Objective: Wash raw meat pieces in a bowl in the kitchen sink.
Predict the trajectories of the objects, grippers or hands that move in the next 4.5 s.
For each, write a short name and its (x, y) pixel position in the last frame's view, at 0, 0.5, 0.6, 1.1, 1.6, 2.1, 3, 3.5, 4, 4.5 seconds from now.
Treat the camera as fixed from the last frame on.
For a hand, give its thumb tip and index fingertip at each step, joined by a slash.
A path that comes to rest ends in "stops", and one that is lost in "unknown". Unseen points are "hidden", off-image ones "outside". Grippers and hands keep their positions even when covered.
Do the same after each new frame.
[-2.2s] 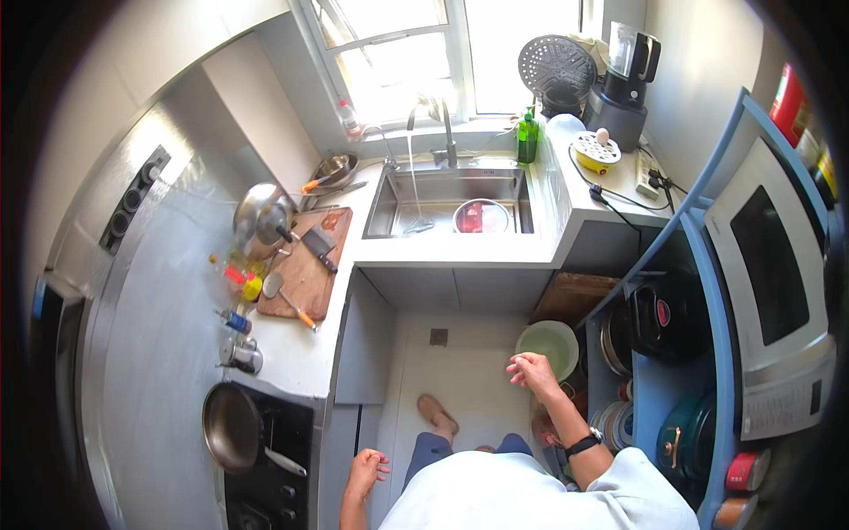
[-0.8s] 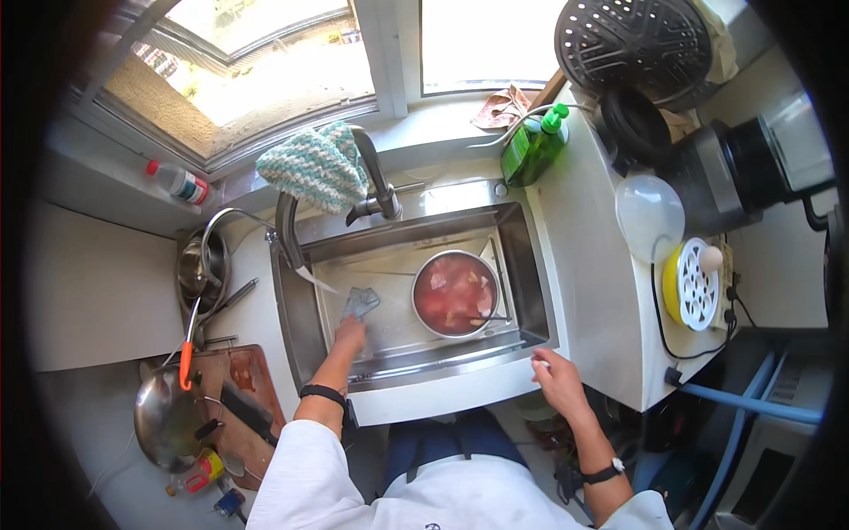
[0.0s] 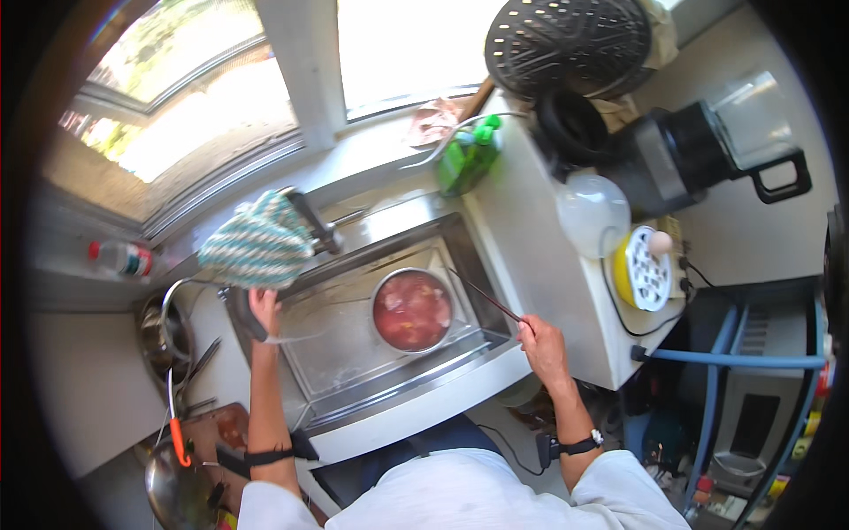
steel bowl: (413, 310) (413, 310) (413, 310) (413, 310) (407, 315) (369, 338) (347, 354) (340, 352) stops
raw meat pieces: (413, 311) (413, 311) (413, 311) (413, 311) (407, 315) (364, 336) (338, 349) (336, 344) (337, 351) (343, 343)
dark chopsticks: (487, 297) (492, 292) (499, 282) (500, 281) (493, 266) stops
left hand: (270, 289)/(269, 280) (310, 367)/(313, 359) (316, 370)/(319, 362) (360, 353)/(360, 349) (375, 335)/(376, 334) (343, 361)/(344, 358) (319, 378)/(319, 366) (325, 344)/(311, 343) (324, 350)/(314, 333) (338, 329)/(331, 325)
right hand: (522, 326)/(520, 325) (506, 310)/(500, 315) (507, 305)/(505, 310) (504, 304)/(516, 302) (456, 329)/(462, 317) (389, 340)/(389, 311) (347, 356)/(354, 322) (342, 358)/(349, 327) (348, 352)/(343, 344) (344, 341)/(349, 321)

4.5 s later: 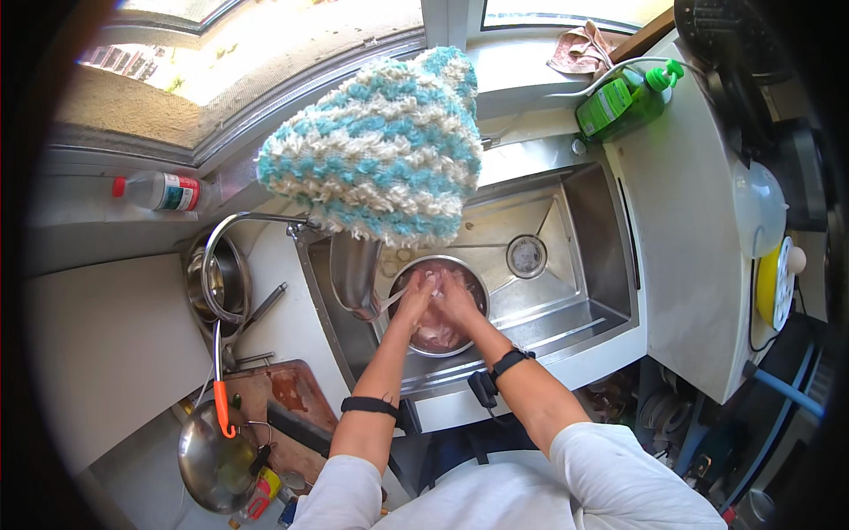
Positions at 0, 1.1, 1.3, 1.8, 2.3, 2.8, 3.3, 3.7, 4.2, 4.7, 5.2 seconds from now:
raw meat pieces: (436, 294) (428, 298) (427, 298) (426, 292) (423, 300) (426, 295) (421, 305) (433, 303) (422, 299) (427, 300) (429, 305)
left hand: (434, 278)/(423, 272) (423, 308)/(421, 306) (414, 303)/(410, 295) (422, 288)/(411, 283) (400, 303)/(398, 286) (424, 292)/(426, 285) (405, 306)/(401, 298) (425, 302)/(413, 301) (415, 301)/(411, 296) (411, 304)/(400, 296) (400, 310)/(394, 301)
right hand: (439, 292)/(446, 270) (429, 311)/(429, 295) (437, 301)/(437, 287) (436, 302)/(450, 278) (443, 300)/(440, 279) (425, 305)/(434, 280) (444, 303)/(436, 281) (437, 301)/(455, 286) (428, 301)/(432, 278) (441, 300)/(449, 275) (453, 309)/(454, 283)

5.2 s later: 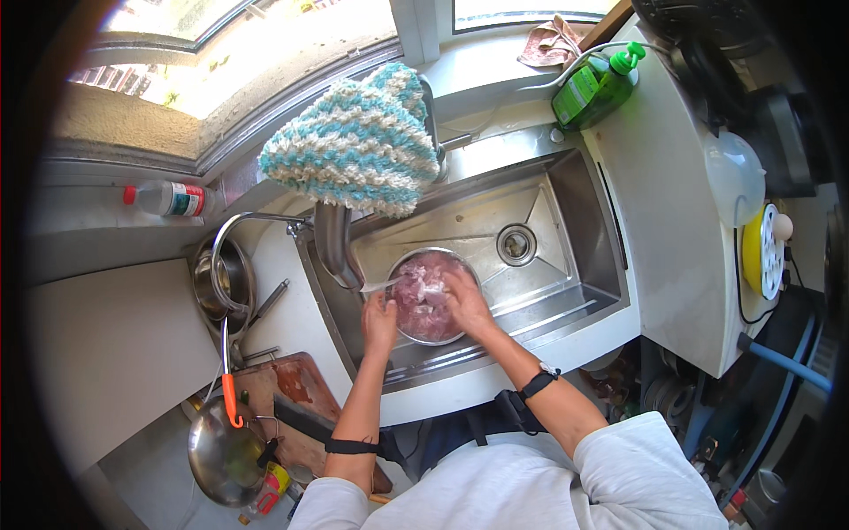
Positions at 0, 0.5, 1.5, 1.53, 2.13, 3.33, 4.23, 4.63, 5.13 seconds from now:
steel bowl: (431, 297) (431, 295) (441, 294) (443, 294) (451, 287) (473, 271) (491, 267) (494, 270) (448, 287)
raw meat pieces: (424, 294) (427, 294) (432, 287) (434, 287) (436, 281) (432, 271) (431, 256) (434, 258) (431, 276)
left hand: (398, 301)/(392, 294) (389, 308)/(383, 314) (396, 311)/(390, 318) (397, 311)/(391, 318) (411, 302)/(404, 308) (444, 273)/(430, 229) (468, 262)/(458, 219) (473, 263)/(466, 221) (417, 302)/(409, 272)
right hand: (448, 298)/(448, 273) (461, 291)/(462, 262) (442, 291)/(454, 255) (442, 292)/(454, 255) (443, 287)/(459, 251) (436, 267)/(448, 244) (437, 258)/(451, 236) (433, 262)/(450, 237) (447, 283)/(457, 257)

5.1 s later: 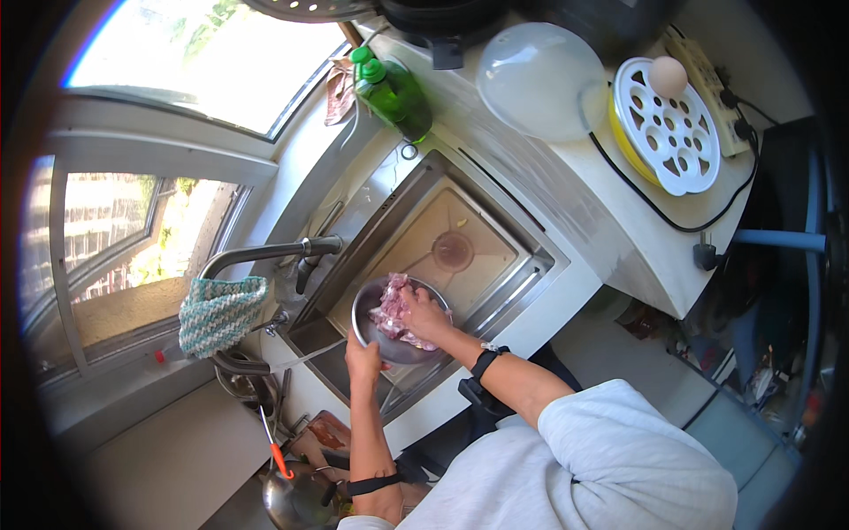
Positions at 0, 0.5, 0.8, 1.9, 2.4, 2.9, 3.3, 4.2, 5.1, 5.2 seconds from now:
left hand: (377, 342)/(366, 320) (384, 356)/(373, 342) (390, 346)/(382, 337) (389, 379)/(387, 370) (397, 379)/(399, 372) (405, 381)/(409, 375) stops
right hand: (406, 313)/(408, 287) (412, 326)/(409, 316) (426, 313)/(420, 301) (470, 252)/(472, 249) (469, 266)/(466, 268) (470, 267)/(468, 256) (466, 260)/(467, 256) (477, 247)/(475, 247) (467, 270)/(463, 268) (467, 270)/(463, 268)

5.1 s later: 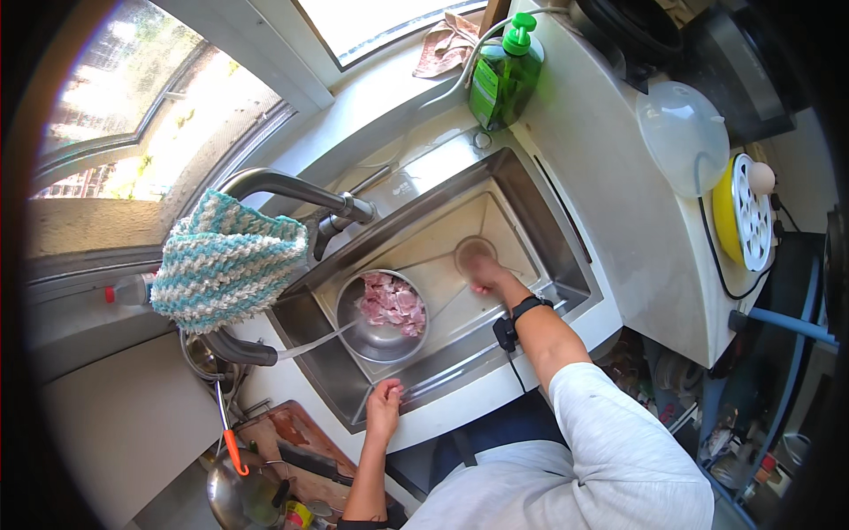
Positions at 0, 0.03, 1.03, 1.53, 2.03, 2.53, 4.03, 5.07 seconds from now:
metal drain strainer basket: (475, 257) (473, 257) (472, 258) (475, 256) (472, 256) (473, 256) (467, 311) (436, 230)
left hand: (394, 388)/(398, 381) (394, 388)/(398, 382) (394, 389)/(398, 383) (397, 387)/(400, 380) (395, 389)/(399, 382) (393, 389)/(398, 383) (478, 500)/(479, 499) (575, 497)/(575, 495)
right hand: (470, 281)/(466, 277) (470, 280)/(466, 277) (471, 278)/(469, 274) (475, 277)/(473, 272) (471, 273)/(470, 269) (477, 266)/(477, 261) (482, 302)/(478, 301) (457, 268)/(459, 260)

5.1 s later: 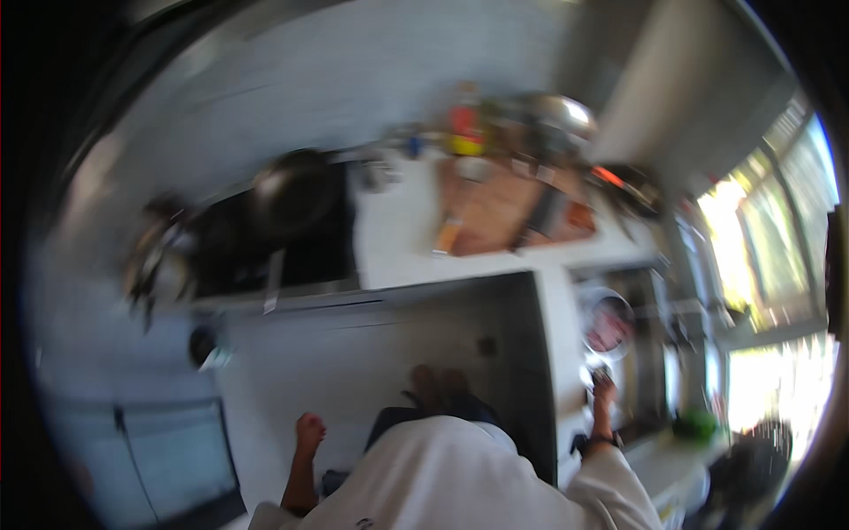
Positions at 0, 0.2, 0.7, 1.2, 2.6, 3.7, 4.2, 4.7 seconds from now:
metal drain strainer basket: (600, 376) (570, 376) (429, 347) (162, 248) (185, 356) (147, 381) (389, 388) (568, 423)
left hand: (297, 430)/(299, 431) (294, 462)/(295, 463) (283, 466)/(285, 467) (255, 487)/(258, 487) (269, 518)/(271, 518) (236, 500)/(237, 500) (241, 470)/(243, 472) (267, 411)/(265, 413)
right hand: (568, 383)/(567, 385) (562, 387)/(561, 386) (580, 327)/(581, 323) (173, 269)/(172, 259) (182, 354)/(185, 357) (154, 382)/(152, 381) (398, 411)/(398, 406) (560, 442)/(561, 440)

